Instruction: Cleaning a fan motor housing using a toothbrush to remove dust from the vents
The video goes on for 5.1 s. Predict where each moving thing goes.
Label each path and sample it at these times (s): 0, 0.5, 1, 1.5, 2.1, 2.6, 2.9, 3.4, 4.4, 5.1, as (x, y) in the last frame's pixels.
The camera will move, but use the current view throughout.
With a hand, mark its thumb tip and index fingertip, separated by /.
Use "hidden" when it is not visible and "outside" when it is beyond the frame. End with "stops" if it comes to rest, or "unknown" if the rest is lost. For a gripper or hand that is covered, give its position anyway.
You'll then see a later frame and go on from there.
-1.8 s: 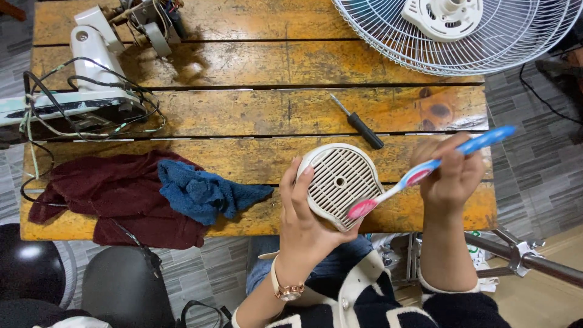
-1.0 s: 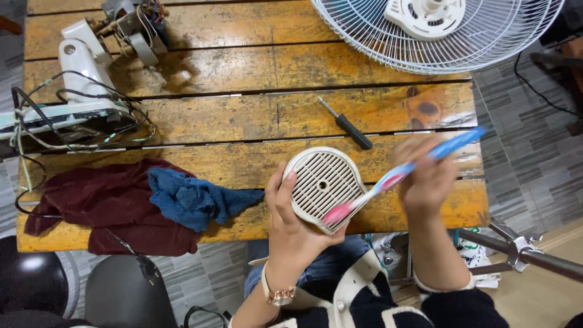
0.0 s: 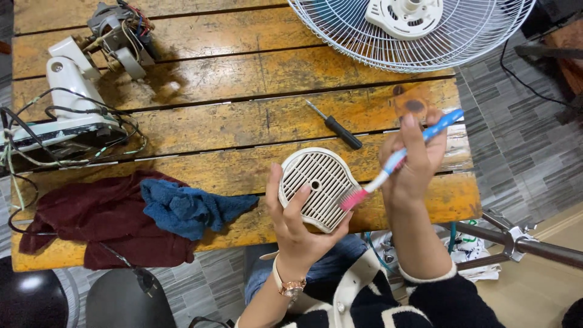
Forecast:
blue and pink toothbrush: (399, 159) (381, 167) (383, 163) (392, 159) (408, 140) (408, 144) (413, 135) (427, 143) (395, 160) (390, 177)
right hand: (409, 123)/(427, 121) (388, 127)/(407, 124) (393, 123)/(411, 123) (404, 120)/(424, 122) (423, 102)/(444, 103) (423, 103)/(443, 105) (418, 105)/(436, 108) (438, 108)/(460, 110) (396, 131)/(414, 133) (400, 140)/(419, 143)

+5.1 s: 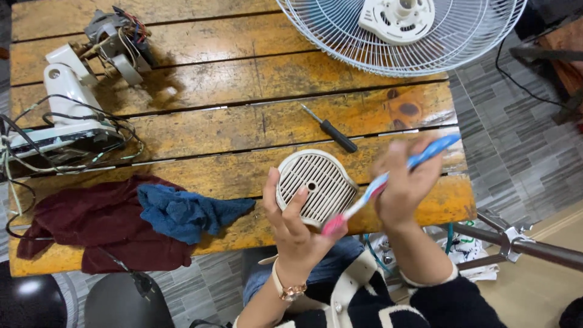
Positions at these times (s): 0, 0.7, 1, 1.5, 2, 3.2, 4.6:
blue and pink toothbrush: (385, 181) (374, 182) (382, 179) (375, 188) (377, 185) (446, 143) (400, 156)
left hand: (347, 218)/(305, 189) (347, 212)/(304, 190) (349, 215)/(305, 192) (348, 214)/(305, 190) (345, 209)/(307, 192) stops
right hand: (395, 146)/(413, 148) (384, 143)/(401, 143) (390, 143)/(409, 143) (387, 146)/(405, 149) (388, 144)/(407, 146) (461, 112)/(481, 120) (402, 132)/(419, 131)

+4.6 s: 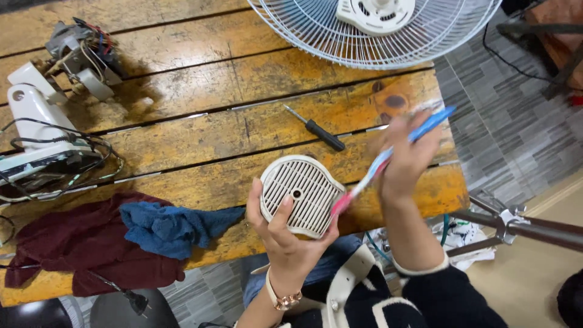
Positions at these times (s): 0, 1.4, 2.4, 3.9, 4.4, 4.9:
white vented motor housing: (301, 196) (296, 198) (297, 195) (304, 182) (304, 194) (308, 199)
blue and pink toothbrush: (388, 157) (387, 153) (369, 185) (264, 213) (237, 184) (246, 207)
left hand: (337, 213)/(290, 202) (331, 211)/(286, 202) (334, 215)/(284, 200) (336, 216)/(274, 207) (331, 209)/(266, 196) (330, 211)/(278, 190)
right hand: (389, 131)/(406, 130) (392, 118)/(412, 107) (379, 144)/(400, 136) (239, 200)/(228, 189) (208, 185)/(196, 171) (224, 201)/(197, 182)

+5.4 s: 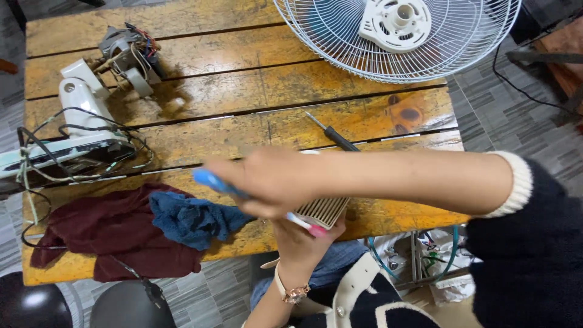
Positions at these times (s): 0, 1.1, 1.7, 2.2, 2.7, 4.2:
white vented motor housing: (319, 200) (313, 193) (317, 185) (318, 187) (327, 189) (293, 240)
blue and pink toothbrush: (261, 202) (388, 104) (324, 118) (318, 134) (468, 181) (384, 267)
left hand: (342, 215)/(286, 191) (343, 216)/(296, 189) (348, 200)/(302, 155) (355, 205)/(305, 161) (358, 231)/(281, 171) (337, 268)/(297, 264)
right hand: (242, 198)/(213, 175) (361, 67)/(379, 33) (290, 101)/(294, 86) (291, 116)/(296, 112) (508, 138)/(480, 162) (382, 297)/(394, 304)

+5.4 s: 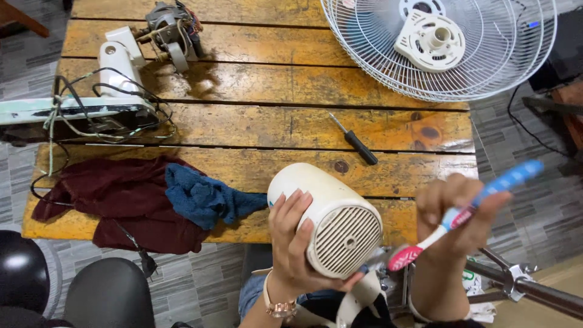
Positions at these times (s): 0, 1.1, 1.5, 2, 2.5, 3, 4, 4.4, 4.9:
white vented motor housing: (326, 219) (325, 222) (326, 223) (342, 236) (336, 210) stops
blue and pink toothbrush: (462, 216) (426, 198) (444, 174) (493, 203) (430, 183) (421, 177) (409, 191) (403, 191) (414, 175)
left hand: (363, 272)/(316, 223) (372, 267)/(332, 238) (371, 270)/(333, 240) (360, 289)/(313, 216) (357, 252)/(309, 187) (362, 245)/(316, 193) stops
right hand: (494, 202)/(452, 213) (444, 179)/(426, 188) (448, 170)/(430, 180) (518, 199)/(494, 200) (453, 168)/(436, 177) (434, 162)/(420, 172) (421, 169)/(412, 179) (410, 171)/(405, 179) (423, 154)/(415, 169)

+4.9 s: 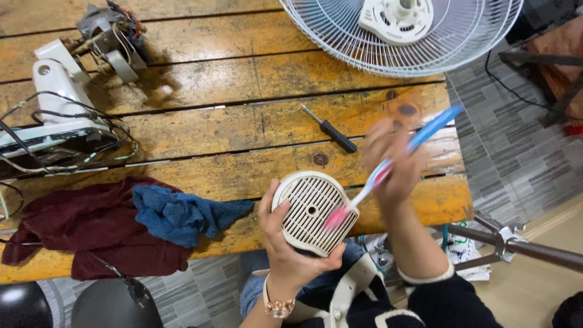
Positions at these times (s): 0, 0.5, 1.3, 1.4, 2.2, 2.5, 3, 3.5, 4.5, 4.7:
blue and pink toothbrush: (389, 167) (401, 153) (406, 141) (384, 168) (421, 142) (440, 157) (377, 146) (415, 132) (398, 143) (369, 178)
right hand: (396, 143)/(390, 159) (393, 134)/(392, 151) (400, 130)/(396, 140) (390, 141)/(388, 151) (427, 125)/(420, 138) (460, 129)/(457, 134) (380, 106)/(396, 94) (415, 90)/(433, 81) (399, 106)/(416, 100) (373, 139)/(389, 131)

